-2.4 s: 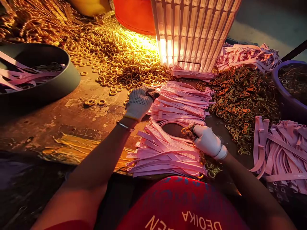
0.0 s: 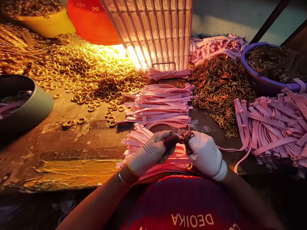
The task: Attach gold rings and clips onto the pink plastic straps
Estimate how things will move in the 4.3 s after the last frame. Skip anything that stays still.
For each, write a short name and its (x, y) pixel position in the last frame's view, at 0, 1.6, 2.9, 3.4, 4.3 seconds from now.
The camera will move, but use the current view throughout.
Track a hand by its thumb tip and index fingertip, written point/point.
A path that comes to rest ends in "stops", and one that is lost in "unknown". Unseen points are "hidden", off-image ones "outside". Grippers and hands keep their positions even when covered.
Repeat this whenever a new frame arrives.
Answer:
gold metal clip: hidden hidden (186, 148) (189, 137) (195, 131)
left hand: (179, 137)/(176, 148) (166, 125)/(178, 129) (186, 147)/(182, 155) (185, 136)/(182, 145) (181, 112)/(183, 112)
right hand: (193, 144)/(189, 144) (221, 123)/(221, 121) (185, 144)/(187, 146) (187, 145)/(193, 145) (197, 137)/(192, 132)

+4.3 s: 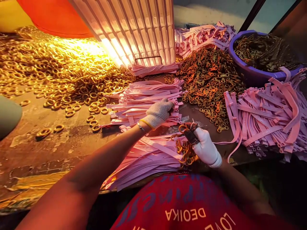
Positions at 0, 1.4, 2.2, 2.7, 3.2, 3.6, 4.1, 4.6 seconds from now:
pink plastic strap: (156, 119) (151, 131) hidden hidden hidden hidden hidden hidden
gold metal clip: (184, 128) (171, 141) hidden hidden hidden hidden hidden hidden
gold metal clip: hidden hidden hidden (193, 122) (165, 143) (168, 143) (165, 142) (163, 139)
left hand: (170, 110)/(173, 109) (164, 153)/(166, 157) (153, 141)/(159, 128) (154, 145)/(156, 128) (160, 151)/(161, 139) (163, 150)/(168, 145) (146, 148)/(153, 143) (151, 148)/(156, 138)
right hand: (186, 135)/(181, 131) (172, 152)/(174, 148) (211, 120)/(209, 119) (194, 122)/(191, 117) (164, 148)/(159, 141) (165, 147)/(165, 132) (160, 143)/(163, 131) (165, 151)/(164, 145)

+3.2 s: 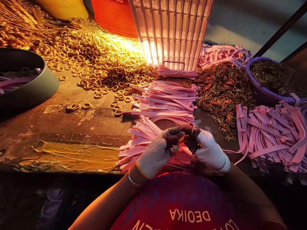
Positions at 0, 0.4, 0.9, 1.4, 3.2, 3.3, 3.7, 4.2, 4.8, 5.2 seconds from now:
pink plastic strap: hidden hidden hidden hidden (181, 108) (187, 111) (189, 114) (193, 116) (182, 118) (180, 118)
gold metal clip: (186, 135) (189, 136) (188, 133) (182, 133) (196, 130) (195, 129) (195, 130) (192, 132) (189, 133) (189, 136)
left hand: (180, 141)/(182, 132) (185, 140)/(187, 139) (173, 135)/(176, 133) (176, 136)/(178, 129) (184, 132)/(190, 123) (189, 130)/(191, 122) (188, 124)/(186, 129) (192, 128)/(186, 135) (186, 138)/(182, 142) (186, 140)/(183, 145)
right hand: (186, 139)/(181, 133) (187, 138)/(187, 126) (186, 133)/(186, 124) (182, 143)/(180, 139) (199, 140)/(194, 133) (195, 139)/(190, 134) (197, 141)/(193, 136) (196, 132)/(195, 137) (195, 132)/(193, 137) (191, 143)/(191, 145)

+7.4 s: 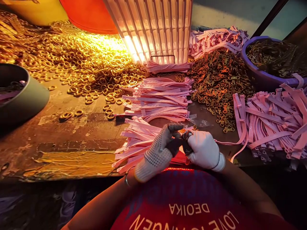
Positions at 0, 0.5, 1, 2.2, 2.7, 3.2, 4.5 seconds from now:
pink plastic strap: hidden hidden (169, 89) (161, 116) (159, 116) (141, 135) hidden
gold metal clip: (185, 135) (194, 123) (197, 121) (183, 134) (183, 131) (182, 140) hidden
left hand: (184, 137)/(180, 129) (190, 94)/(189, 97) (185, 91)/(185, 95) (177, 142)/(177, 146) (176, 136)/(175, 141) (158, 144)/(158, 147) (170, 138)/(168, 126)
right hand: (185, 144)/(187, 144) (195, 131)/(191, 127) (198, 130)/(192, 123) (184, 144)/(186, 142) (180, 142)/(185, 141) (185, 148)/(186, 147) unknown

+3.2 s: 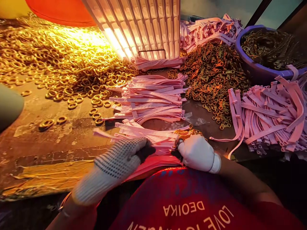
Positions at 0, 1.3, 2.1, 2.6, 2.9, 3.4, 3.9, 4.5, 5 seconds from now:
pink plastic strap: hidden hidden hidden hidden hidden hidden hidden (157, 90) (150, 108)
gold metal clip: hidden hidden (178, 133) (175, 137) (178, 139) (177, 127) (183, 121) (189, 120) (178, 126)
gold ring: hidden (167, 146) (169, 146) (171, 142) (174, 142) (173, 129) (180, 121) (186, 121) (175, 127)
left hand: (152, 149)/(152, 152) (163, 143)/(161, 130) (168, 142)/(162, 128) (171, 141)/(170, 129) (175, 142)/(175, 127) (172, 131)/(170, 123) (176, 108)/(179, 108) (175, 96)/(177, 100) (172, 125)/(167, 135)

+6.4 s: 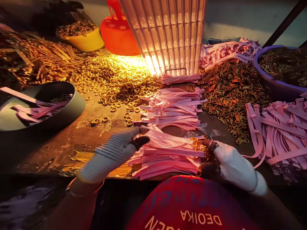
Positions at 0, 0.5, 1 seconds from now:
right hand: (206, 156)/(208, 150) (209, 120)/(211, 113) (208, 119)/(209, 111)

